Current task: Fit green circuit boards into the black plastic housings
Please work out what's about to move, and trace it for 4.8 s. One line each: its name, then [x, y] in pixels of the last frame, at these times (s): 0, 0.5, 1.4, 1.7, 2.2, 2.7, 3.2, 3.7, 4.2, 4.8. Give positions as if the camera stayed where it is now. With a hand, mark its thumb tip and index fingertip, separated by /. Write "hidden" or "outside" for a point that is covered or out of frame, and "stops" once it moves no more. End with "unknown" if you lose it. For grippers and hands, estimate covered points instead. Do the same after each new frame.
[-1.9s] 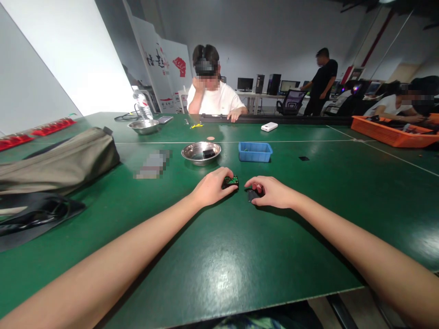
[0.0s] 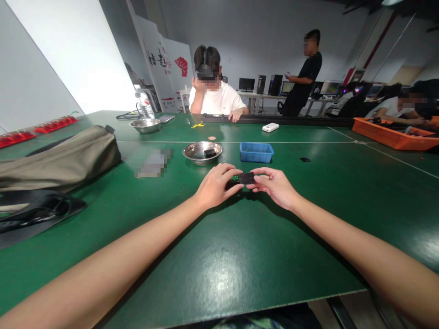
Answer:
black plastic housing with green circuit board: [235, 180] [233, 185] [234, 187] [232, 183] [230, 183] [230, 185] [232, 180] [232, 179] [237, 182] [219, 164]
flat black plastic cover: [247, 178] [246, 182] [247, 186] [245, 182] [246, 179] [246, 182] [247, 180] [253, 176] [252, 176] [258, 172]
left hand: [242, 186]/[242, 174] [246, 190]/[245, 177] [247, 192]/[247, 182] [244, 189]/[243, 178] [239, 181]/[239, 180] [238, 184]/[241, 184] [235, 184]/[236, 175] [231, 186]/[231, 178] [238, 189]/[239, 177] [215, 157]/[219, 167]
right hand: [251, 178]/[251, 174] [248, 183]/[253, 180] [251, 188]/[252, 185] [250, 183]/[251, 186] [249, 184]/[252, 187] [252, 183]/[251, 180] [251, 182]/[252, 177] [257, 178]/[258, 173] [254, 179]/[255, 174] [259, 174]/[261, 170]

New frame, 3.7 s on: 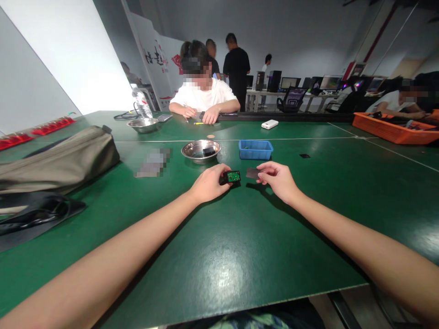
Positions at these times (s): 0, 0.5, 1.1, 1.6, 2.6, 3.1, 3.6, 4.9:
black plastic housing with green circuit board: [231, 177] [237, 180] [217, 162] [231, 174] [244, 186] [242, 188] stops
flat black plastic cover: [252, 174] [250, 174] [257, 170] [256, 168] [244, 182] [243, 184] stops
left hand: [231, 184]/[231, 176] [237, 187]/[239, 175] [214, 155]/[218, 166] [236, 176]/[228, 172] [241, 188]/[241, 181] [240, 190]/[237, 187] [240, 192]/[237, 187] [239, 196]/[243, 187]
right hand: [256, 175]/[257, 170] [254, 176]/[255, 172] [259, 171]/[260, 168] [260, 171]/[261, 167] [249, 185]/[247, 178] [248, 192]/[246, 184] stops

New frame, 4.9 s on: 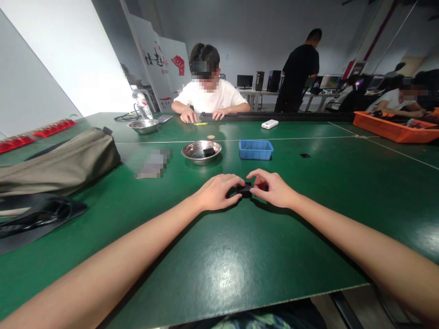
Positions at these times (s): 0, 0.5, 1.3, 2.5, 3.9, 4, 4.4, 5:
black plastic housing with green circuit board: [244, 190] [217, 166] stops
empty black plastic housing: [209, 152] [209, 152] [209, 152] [253, 183] [240, 217] stops
stainless steel bowl: [202, 151] [202, 151] [201, 151] [254, 172] [196, 152] stops
small blue plastic tray: [256, 150] [256, 150] [256, 150] [256, 150] [256, 150] [255, 149] [257, 151] [243, 164]
left hand: [240, 196]/[244, 187] [216, 173]/[216, 164] [208, 162]/[201, 157] [230, 182]/[233, 182] [195, 161]/[192, 160] [194, 161]/[193, 160] [214, 166]/[213, 155] [231, 185]/[226, 162]
right hand: [251, 191]/[247, 182] [256, 182]/[253, 176] [255, 182]/[252, 178] [261, 175]/[259, 169] [264, 167]/[265, 151] [266, 162]/[266, 148] [263, 162]/[266, 164] [259, 177]/[259, 176]

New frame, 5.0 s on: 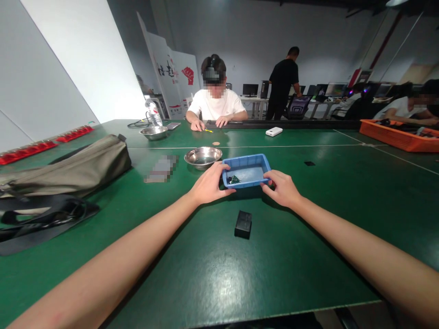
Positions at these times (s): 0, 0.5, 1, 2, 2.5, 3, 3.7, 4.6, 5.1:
green circuit board with blue component: [233, 180] [236, 183] [242, 190] [256, 201] [254, 206] stops
small blue plastic tray: [246, 172] [249, 173] [256, 180] [242, 165] [243, 167] [256, 163] [259, 159] stops
left hand: [235, 191]/[230, 169] [234, 190]/[232, 172] [236, 191]/[238, 179] [232, 184]/[226, 165] [233, 186]/[228, 166] [232, 181]/[230, 166] [229, 186]/[226, 191] stops
right hand: [263, 184]/[263, 183] [259, 189]/[242, 180] [248, 192]/[244, 190] [262, 201]/[253, 195] [262, 198]/[251, 190] [269, 173]/[268, 174] [276, 168]/[279, 154] [302, 163]/[298, 164] [261, 187]/[261, 188]

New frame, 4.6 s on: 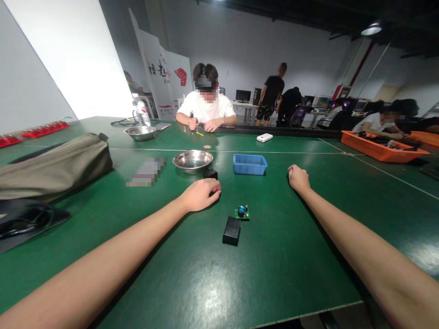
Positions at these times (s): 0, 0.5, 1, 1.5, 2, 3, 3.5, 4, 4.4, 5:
empty black plastic housing: [232, 230] [232, 230] [232, 230] [235, 229] [234, 214] [238, 198] [240, 194] [240, 197] [235, 196] [236, 195]
green circuit board with blue component: [242, 213] [242, 213] [242, 213] [247, 215] [251, 206] [253, 199] stops
left hand: [219, 192]/[215, 196] [219, 192]/[216, 196] [225, 194]/[221, 198] [227, 239]/[240, 215] [228, 219]/[241, 206] [236, 205]/[237, 199] [238, 208]/[238, 192] [238, 205]/[236, 192] [238, 207]/[237, 190] [239, 204]/[234, 189]
right hand: [290, 169]/[286, 170] [251, 192]/[251, 194] [250, 194]/[244, 190] [245, 207]/[245, 208] [247, 216]/[243, 208] [246, 208]/[243, 193] [247, 201]/[245, 192] [249, 197]/[240, 190] [243, 203]/[240, 192] [242, 205]/[239, 190]

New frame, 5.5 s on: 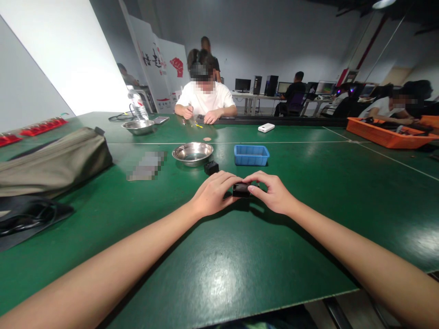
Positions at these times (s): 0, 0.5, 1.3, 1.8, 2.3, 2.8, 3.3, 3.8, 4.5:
empty black plastic housing: [241, 189] [233, 182] [230, 186] [231, 189] [231, 188] [233, 190] [233, 192] hidden hidden
green circuit board with blue component: [255, 190] [255, 190] [249, 183] [246, 187] [245, 186] [248, 189] [248, 190] [247, 192] [248, 193]
left hand: [241, 195]/[242, 182] [234, 190]/[231, 183] [240, 192]/[239, 176] [242, 194]/[241, 184] [241, 193]/[239, 184] [243, 194]/[240, 186] [242, 195]/[243, 187] stops
right hand: [249, 187]/[243, 182] [257, 199]/[253, 186] [249, 191]/[248, 184] [247, 194]/[244, 184] [247, 193]/[243, 182] [244, 197]/[240, 185] [244, 197]/[240, 186] [244, 199]/[237, 191] [243, 199]/[236, 195]

